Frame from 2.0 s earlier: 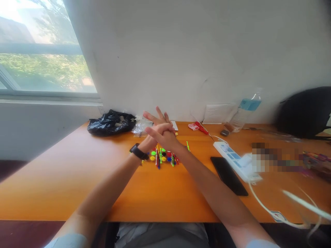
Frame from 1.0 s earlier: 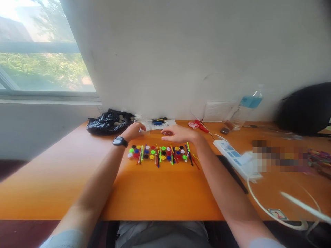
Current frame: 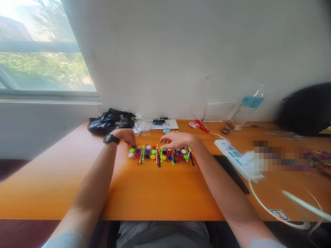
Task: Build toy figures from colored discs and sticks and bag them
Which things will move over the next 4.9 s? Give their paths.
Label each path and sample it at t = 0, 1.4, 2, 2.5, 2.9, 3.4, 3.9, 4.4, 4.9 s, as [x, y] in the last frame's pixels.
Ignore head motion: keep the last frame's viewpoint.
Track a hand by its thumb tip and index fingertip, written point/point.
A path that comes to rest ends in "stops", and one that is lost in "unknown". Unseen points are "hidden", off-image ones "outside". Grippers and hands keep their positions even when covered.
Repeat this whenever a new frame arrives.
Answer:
black disc: [134, 146] [168, 178] [168, 178] [168, 178] [168, 178] [168, 178] [168, 178] [168, 177] hidden
black stick: hidden hidden hidden hidden hidden [163, 158] [163, 160] [164, 174] [163, 170]
left hand: [134, 147]/[133, 146] [138, 151]/[139, 151] [139, 155]/[140, 157] [141, 152]/[141, 153] [150, 146]/[148, 147] [164, 158]/[164, 160] [166, 160]/[165, 163] [170, 181]/[167, 181] [167, 173]/[166, 176]
right hand: [163, 149]/[161, 145] [176, 154]/[176, 157] [175, 155]/[175, 158] [175, 156]/[177, 160] [173, 157]/[175, 160] [167, 161]/[168, 159] [168, 161]/[170, 161] [172, 180]/[173, 174] [169, 174]/[169, 169]

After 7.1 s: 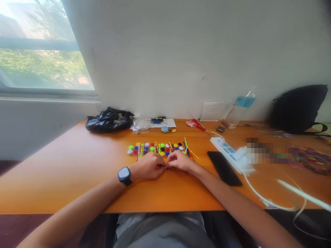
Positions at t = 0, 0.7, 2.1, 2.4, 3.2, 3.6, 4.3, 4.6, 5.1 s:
black disc: hidden hidden [165, 167] [165, 167] [165, 167] [164, 168] [153, 169] stops
black stick: [162, 166] [164, 165] [163, 170] [163, 170] [163, 170] [161, 169] [151, 171] stops
left hand: [164, 167]/[161, 171] [163, 166]/[162, 170] [155, 147]/[156, 155] [158, 152]/[157, 159] [161, 156]/[161, 162] [161, 157]/[160, 163] [141, 136]/[141, 138] [138, 142]/[136, 141] [138, 142]/[136, 144]
right hand: [167, 166]/[168, 167] [168, 165]/[169, 167] [165, 161]/[168, 163] [165, 160]/[168, 162] [165, 165]/[166, 165] [166, 167]/[166, 168] [157, 171]/[153, 169] [158, 167]/[158, 165] [161, 165]/[161, 166]

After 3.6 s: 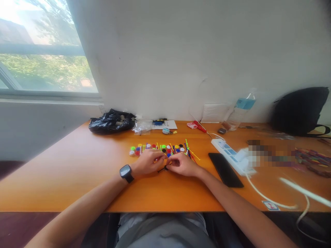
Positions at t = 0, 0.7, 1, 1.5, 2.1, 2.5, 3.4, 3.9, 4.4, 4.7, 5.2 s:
black disc: [166, 168] [156, 169] stops
black stick: [163, 169] [154, 171] stops
left hand: [163, 157]/[162, 164] [143, 137]/[143, 139] [141, 143]/[139, 142] [141, 143]/[139, 145] [142, 142]/[139, 143] [142, 140]/[141, 140] [141, 141]/[139, 142] [143, 148]/[145, 148] [142, 150]/[144, 152] [143, 148]/[143, 149] [144, 146]/[144, 148]
right hand: [168, 167]/[167, 168] [159, 171]/[155, 169] [160, 167]/[160, 166] [163, 165]/[163, 167] [163, 165]/[164, 168] [163, 165]/[163, 168] [163, 166]/[164, 168] [163, 165]/[165, 169] [164, 166]/[165, 169] [164, 165]/[165, 168] [164, 166]/[163, 167]

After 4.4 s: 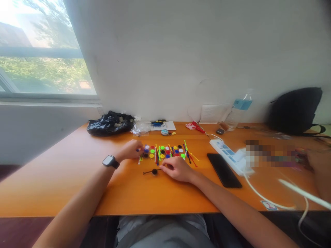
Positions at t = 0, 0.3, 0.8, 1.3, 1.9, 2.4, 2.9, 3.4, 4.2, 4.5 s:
yellow stick: [142, 154] [142, 152] [143, 150] [143, 149] [167, 150] [172, 145] [171, 144] [163, 151] [165, 153] [163, 155]
left hand: [140, 152]/[143, 153] [141, 150]/[142, 151] [143, 148]/[142, 149] [143, 148]/[142, 149] [164, 150]/[165, 151] [159, 147]/[165, 142] [168, 152]/[164, 147] [167, 153]/[166, 149] [167, 155]/[166, 151] [164, 150]/[167, 150]
right hand: [162, 167]/[164, 170] [162, 167]/[163, 170] [163, 168]/[162, 168] [163, 166]/[163, 168] [167, 151]/[165, 152] [172, 147]/[170, 146] [171, 148]/[171, 148] [168, 153]/[168, 153] [169, 153]/[168, 155] [170, 151]/[169, 151]

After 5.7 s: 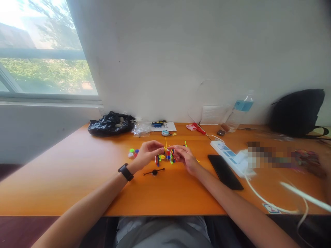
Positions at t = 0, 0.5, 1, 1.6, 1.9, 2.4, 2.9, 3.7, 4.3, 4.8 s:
yellow stick: [167, 147] [167, 150] [168, 152] [159, 178] [157, 182] [161, 180] stops
yellow disc: [165, 150] [166, 151] [167, 153] [160, 178] stops
left hand: [166, 149]/[163, 148] [167, 151]/[163, 151] [169, 156]/[165, 156] [161, 143]/[159, 150] [160, 143]/[159, 150] [141, 150]/[143, 142] [140, 153]/[142, 144] [159, 157]/[159, 146] [160, 152]/[158, 141] [160, 149]/[158, 136]
right hand: [175, 147]/[169, 150] [171, 150]/[169, 150] [168, 154]/[168, 153] [162, 178]/[159, 178] [161, 182]/[156, 183] [163, 166]/[162, 166] [164, 165]/[163, 167] [166, 162]/[165, 165] [166, 161]/[165, 165] [168, 159]/[165, 165]

